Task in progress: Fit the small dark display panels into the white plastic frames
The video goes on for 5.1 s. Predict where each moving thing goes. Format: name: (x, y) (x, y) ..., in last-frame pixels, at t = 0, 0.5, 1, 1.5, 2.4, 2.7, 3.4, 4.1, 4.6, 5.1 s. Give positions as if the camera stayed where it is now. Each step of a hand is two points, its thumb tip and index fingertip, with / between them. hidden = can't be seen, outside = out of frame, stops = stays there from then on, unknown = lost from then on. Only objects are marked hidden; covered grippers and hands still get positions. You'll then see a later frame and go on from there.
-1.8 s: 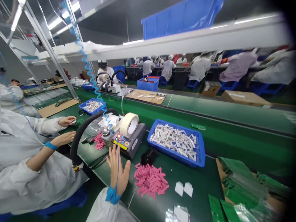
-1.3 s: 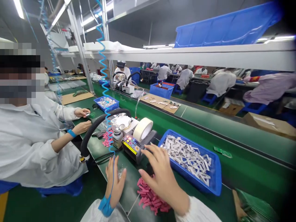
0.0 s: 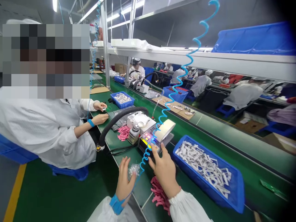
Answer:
small piece of clear tape: hidden hidden (147, 155) (140, 154) hidden hidden (148, 156) (176, 194) outside outside
left hand: (132, 170)/(130, 159) (142, 155)/(139, 151) (148, 155)/(145, 156) (141, 155)/(138, 156) (131, 160)/(126, 150) (127, 153)/(124, 148) (149, 154)/(145, 154) (164, 189)/(169, 190) (179, 219)/(176, 219) outside
right hand: (152, 155)/(152, 145) (155, 160)/(157, 147) (155, 162)/(156, 147) (153, 161)/(156, 147) (154, 161)/(154, 147) (153, 162)/(154, 148) (165, 170)/(167, 152) (177, 189)/(175, 195) outside outside

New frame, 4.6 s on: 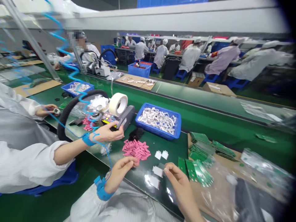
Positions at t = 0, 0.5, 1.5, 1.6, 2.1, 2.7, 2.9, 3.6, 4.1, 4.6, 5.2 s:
small piece of clear tape: (162, 171) (155, 175) (146, 179) (146, 180) (148, 186) (150, 181) (150, 179) hidden hidden hidden hidden
left hand: (135, 161)/(138, 162) (147, 171)/(148, 169) (112, 157)/(117, 158) (115, 160)/(115, 162) (104, 146)/(100, 144) (123, 163)/(121, 154) (126, 158)/(126, 149) (123, 152)/(125, 147) (124, 153)/(126, 149) (123, 152)/(128, 151) (124, 152)/(128, 151)
right hand: (165, 168)/(166, 174) (156, 173)/(158, 181) (146, 172)/(144, 176) (146, 172)/(144, 177) (148, 179)/(147, 185) (152, 175)/(150, 182) (152, 172)/(150, 178) (128, 135)/(126, 131) (122, 131)/(118, 121) stops

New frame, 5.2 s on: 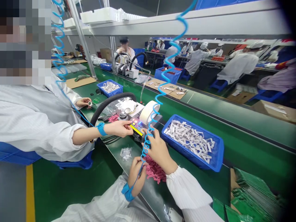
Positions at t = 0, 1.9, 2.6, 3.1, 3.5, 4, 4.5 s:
right hand: (144, 143)/(144, 129) (145, 142)/(145, 127) (149, 142)/(145, 128) (153, 142)/(147, 126) stops

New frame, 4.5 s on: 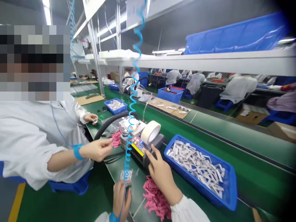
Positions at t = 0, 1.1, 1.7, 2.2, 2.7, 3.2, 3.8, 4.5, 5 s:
left hand: (128, 185)/(131, 180) (134, 161)/(134, 158) (125, 146)/(130, 144) (135, 162)/(136, 171) (129, 171)/(125, 177) (126, 169)/(121, 165) (123, 167)/(124, 172) (127, 168)/(128, 174) (127, 168)/(128, 175)
right hand: (153, 161)/(144, 147) (152, 161)/(145, 145) (150, 161)/(144, 146) (149, 161)/(145, 145) (148, 161)/(145, 145) (145, 160)/(143, 144) (143, 160)/(142, 144) stops

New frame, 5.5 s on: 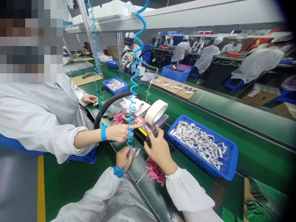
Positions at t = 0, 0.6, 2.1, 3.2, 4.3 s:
left hand: (131, 148)/(132, 154) (132, 149)/(133, 154) (133, 150)/(134, 154) (134, 150)/(133, 155) (142, 134)/(143, 141)

